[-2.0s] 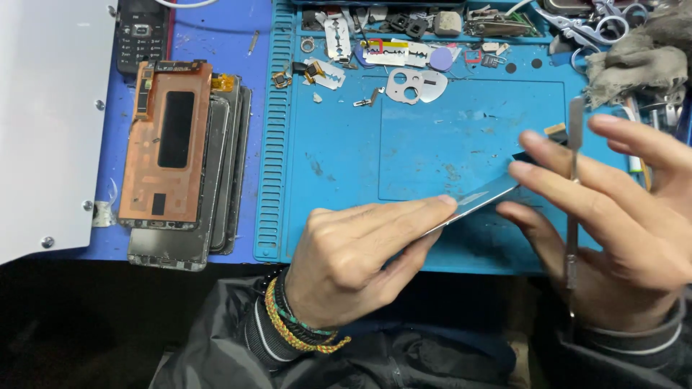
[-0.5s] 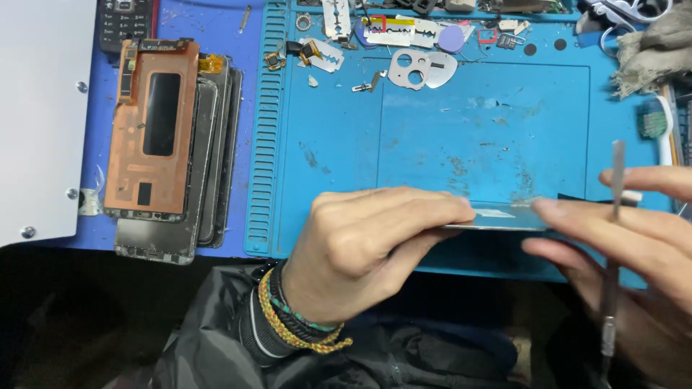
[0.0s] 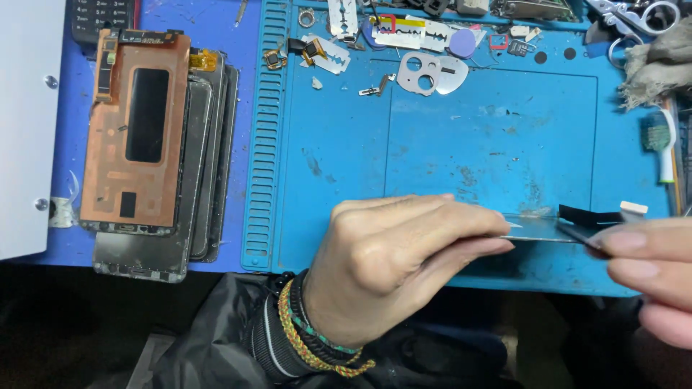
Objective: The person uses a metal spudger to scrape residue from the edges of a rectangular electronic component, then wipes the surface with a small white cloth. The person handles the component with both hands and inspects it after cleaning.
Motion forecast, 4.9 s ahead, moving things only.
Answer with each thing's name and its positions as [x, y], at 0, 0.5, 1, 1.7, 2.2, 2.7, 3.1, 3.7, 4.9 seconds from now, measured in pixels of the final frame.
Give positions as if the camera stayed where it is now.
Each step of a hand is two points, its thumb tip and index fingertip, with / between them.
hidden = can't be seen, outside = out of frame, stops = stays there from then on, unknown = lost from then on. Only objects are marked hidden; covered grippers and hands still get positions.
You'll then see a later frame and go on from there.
metal spudger: [576, 256] [540, 242] [536, 249] [533, 250] [539, 248] [525, 247] [539, 251] hidden [539, 253]
left hand: [508, 243]/[503, 228] [498, 233]/[500, 228] [501, 231]/[496, 231] [505, 234]/[502, 236] [504, 234]/[505, 237] [503, 233]/[505, 237] [504, 235]/[506, 238] [505, 236]/[501, 241] [504, 236]/[503, 246]

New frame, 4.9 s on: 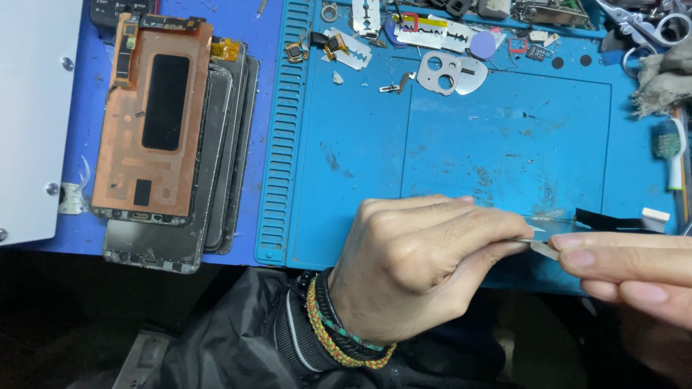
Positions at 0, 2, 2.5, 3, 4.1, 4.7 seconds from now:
metal spudger: [546, 251] [536, 250] [550, 251] [528, 247] [549, 251] [534, 249]
right hand: [636, 292]/[578, 260] [625, 274]/[578, 246] [630, 294]/[621, 276] [619, 277]/[583, 242] [630, 277]/[592, 252] [616, 284]/[568, 253]

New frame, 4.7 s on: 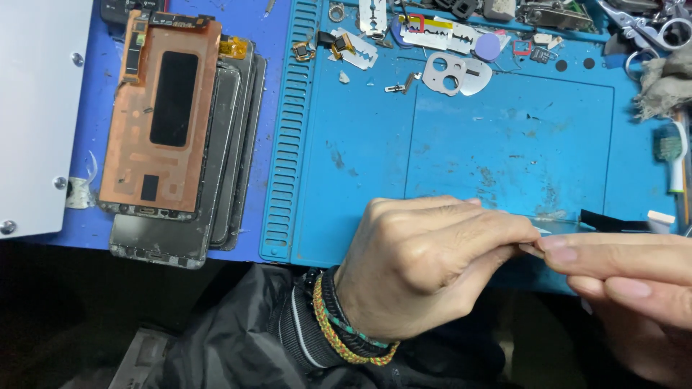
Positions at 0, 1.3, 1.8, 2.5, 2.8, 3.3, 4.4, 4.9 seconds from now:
black phone display panel: [546, 229] [548, 229] [549, 232] [545, 230] [547, 231] [548, 231] [585, 242] [634, 263]
metal spudger: [533, 251] [548, 246] [582, 249] [588, 258] [588, 261] [589, 261] outside outside
left hand: [525, 235]/[535, 238] [527, 233]/[535, 238] [530, 235]/[533, 238] [533, 234]/[536, 236] [532, 234]/[535, 236] [534, 233]/[534, 235] [547, 253]/[561, 248] [567, 265]/[579, 229]
right hand: [614, 286]/[567, 255] [627, 272]/[594, 241] [637, 283]/[621, 254] [625, 259]/[569, 240] [615, 265]/[566, 237] [614, 263]/[566, 234] outside outside

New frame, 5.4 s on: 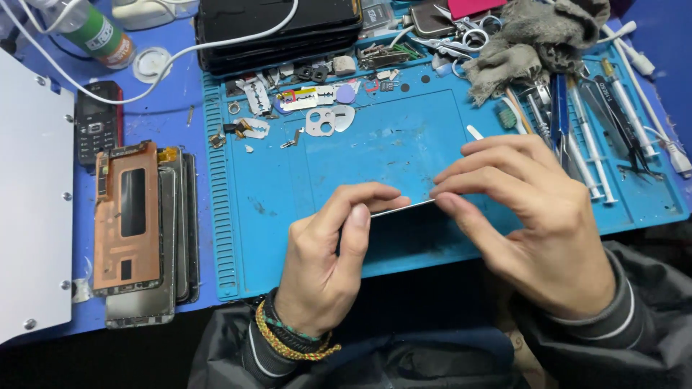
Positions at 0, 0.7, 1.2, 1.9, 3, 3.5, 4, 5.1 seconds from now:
black phone display panel: [411, 206] [418, 204] [408, 210] [445, 214] [435, 196] [438, 174] [453, 174] [452, 184]
left hand: [363, 209]/[393, 197] [364, 210]/[392, 196] [386, 219]/[378, 222] [363, 237]/[368, 219] [395, 261]/[379, 218] [286, 205]/[345, 249] [339, 185]/[346, 243] [394, 226]/[390, 238]
right hand: [440, 197]/[441, 188] [454, 196]/[441, 202] [449, 211]/[437, 202] [535, 272]/[514, 234] [463, 225]/[441, 172] [465, 197]/[459, 159] [470, 199]/[471, 156] [476, 197]/[478, 151]

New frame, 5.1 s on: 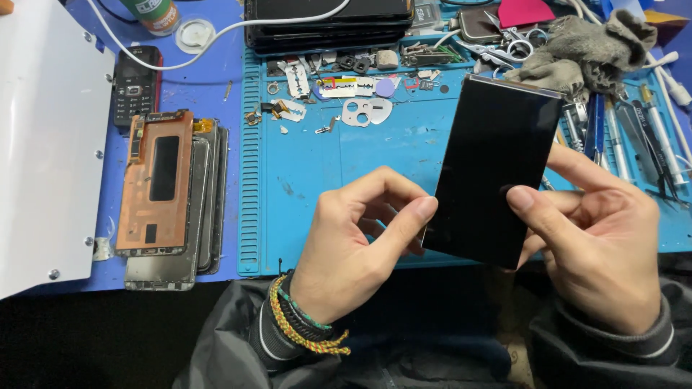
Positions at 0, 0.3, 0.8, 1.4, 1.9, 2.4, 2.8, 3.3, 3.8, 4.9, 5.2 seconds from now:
black phone display panel: [492, 173] [495, 169] [499, 169] [503, 167] [502, 170] [496, 174] [489, 181] [497, 180] [480, 185] [479, 198] [456, 200]
left hand: [435, 204]/[428, 218] [428, 200]/[418, 217] [410, 191]/[400, 205] [435, 209]/[445, 206] [432, 205]/[433, 212] [423, 199]/[426, 217] [413, 201]/[421, 214] [409, 187]/[419, 185] [435, 198]/[419, 219] [280, 307]/[260, 319] [289, 313]/[277, 301]
right hand: [512, 191]/[517, 148] [513, 190]/[523, 141] [523, 188]/[524, 141] [527, 186]/[534, 143] [521, 189]/[532, 144] [519, 193]/[528, 152] [514, 200]/[517, 158] [523, 197]/[522, 158] [507, 206]/[509, 159] [508, 221]/[515, 166] [487, 224]/[490, 167]

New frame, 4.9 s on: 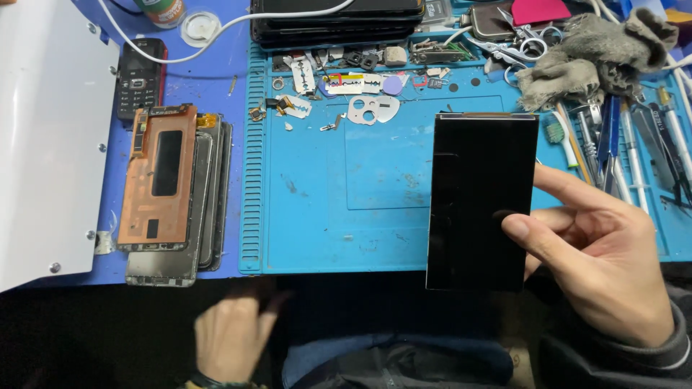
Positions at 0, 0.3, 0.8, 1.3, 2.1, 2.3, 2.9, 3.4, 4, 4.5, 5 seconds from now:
black phone display panel: [482, 201] [460, 202] [456, 214] [443, 243] [455, 252] [461, 256] [456, 202] [437, 224] [410, 200] stops
left hand: [279, 304]/[258, 315] [287, 311]/[275, 298] [426, 227]/[393, 272] [437, 217]/[421, 252] [445, 229]/[406, 262] [452, 241]/[411, 272] [379, 234]/[378, 224] [387, 230]/[362, 151] [344, 181]/[343, 163] [342, 191]/[337, 161] [337, 190]/[338, 161]
right hand: [511, 225]/[520, 168] [489, 228]/[494, 169] [493, 230]/[490, 237] [479, 223]/[493, 248] [519, 158]/[499, 209] [490, 167]/[498, 212] [523, 197]/[511, 172] [500, 189]/[488, 175] [613, 86]/[630, 52] outside outside

